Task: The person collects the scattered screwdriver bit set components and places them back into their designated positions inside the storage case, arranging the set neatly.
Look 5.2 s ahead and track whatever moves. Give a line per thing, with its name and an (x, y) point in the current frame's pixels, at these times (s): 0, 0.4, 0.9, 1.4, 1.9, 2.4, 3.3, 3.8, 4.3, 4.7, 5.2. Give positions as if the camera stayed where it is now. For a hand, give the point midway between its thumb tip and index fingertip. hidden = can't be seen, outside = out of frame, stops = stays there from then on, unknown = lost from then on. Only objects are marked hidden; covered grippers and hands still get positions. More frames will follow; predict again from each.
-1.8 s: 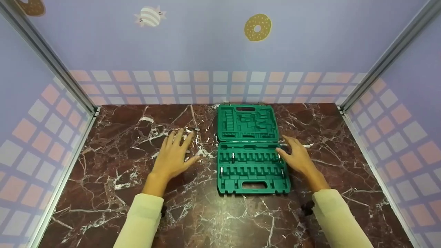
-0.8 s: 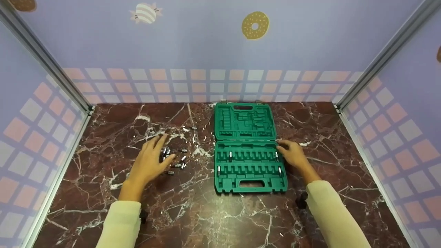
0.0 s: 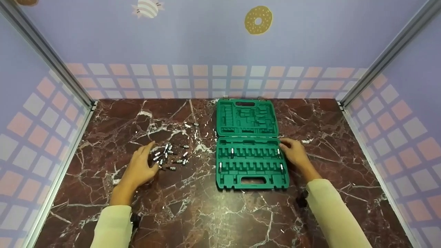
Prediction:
silver socket with black screwdriver bit: (158, 163) (158, 163) (158, 163) (157, 164) (156, 163) (156, 163) (164, 155) (181, 153) (202, 151) (221, 153) (241, 156)
left hand: (153, 150) (152, 153) (152, 157) (154, 160) (155, 160) (155, 160) (165, 153) (181, 150) (201, 149) (222, 150) (241, 152)

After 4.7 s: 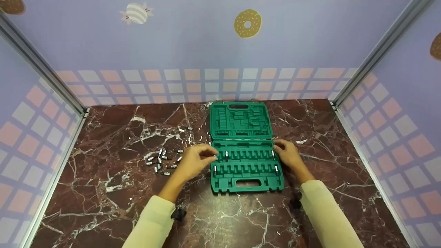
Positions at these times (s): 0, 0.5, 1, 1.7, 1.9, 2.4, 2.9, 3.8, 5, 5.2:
silver socket with black screwdriver bit: (214, 156) (235, 159) (253, 162) (268, 166) stops
left hand: (215, 154) (235, 155) (252, 158) (267, 161) (269, 161) (270, 162) (270, 161) (269, 159) (263, 156) (260, 155)

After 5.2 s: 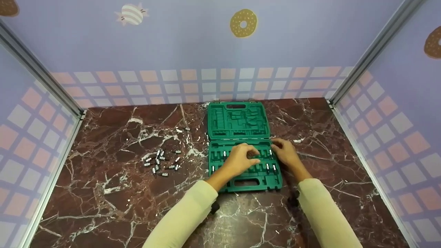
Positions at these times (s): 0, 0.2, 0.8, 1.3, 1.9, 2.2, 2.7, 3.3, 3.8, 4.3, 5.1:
left hand: (257, 155) (251, 154) (229, 154) (209, 151) (180, 152) (166, 152) (153, 156) (145, 159) (146, 160) (146, 162) (150, 157)

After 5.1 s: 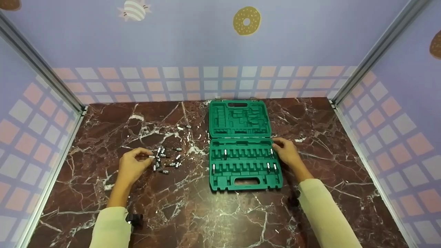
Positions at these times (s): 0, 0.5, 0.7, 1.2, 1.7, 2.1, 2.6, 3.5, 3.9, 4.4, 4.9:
silver socket with black screwdriver bit: (151, 157) (161, 152) (168, 151) (184, 152) (204, 152) (220, 154) (237, 156) (258, 162) (262, 165) stops
left hand: (151, 154) (160, 148) (168, 147) (184, 148) (204, 149) (219, 150) (236, 151) (257, 158) (261, 160) stops

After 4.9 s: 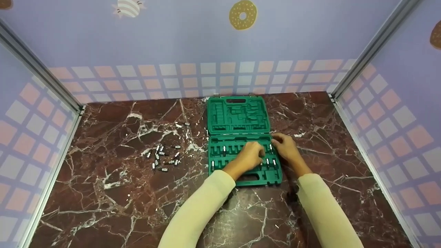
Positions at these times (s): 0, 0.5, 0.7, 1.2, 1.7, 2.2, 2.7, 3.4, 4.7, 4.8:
left hand: (261, 155) (261, 154) (261, 155) (260, 154) (261, 153) (258, 152) (244, 146) (222, 143) (158, 144) (155, 145)

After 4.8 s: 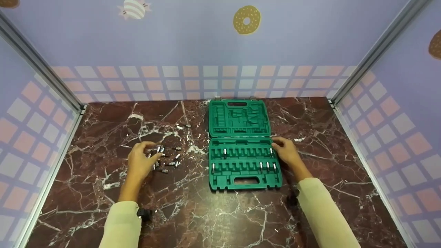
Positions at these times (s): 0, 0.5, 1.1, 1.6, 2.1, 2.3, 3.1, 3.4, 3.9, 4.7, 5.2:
silver socket with black screwdriver bit: (149, 156) (149, 156) (149, 155) (147, 155) (148, 151) (152, 147) (178, 144) (194, 145) (215, 147) (240, 156) (251, 161)
left hand: (156, 146) (149, 152) (148, 151) (147, 151) (148, 147) (153, 144) (178, 141) (192, 141) (215, 143) (240, 152) (250, 157)

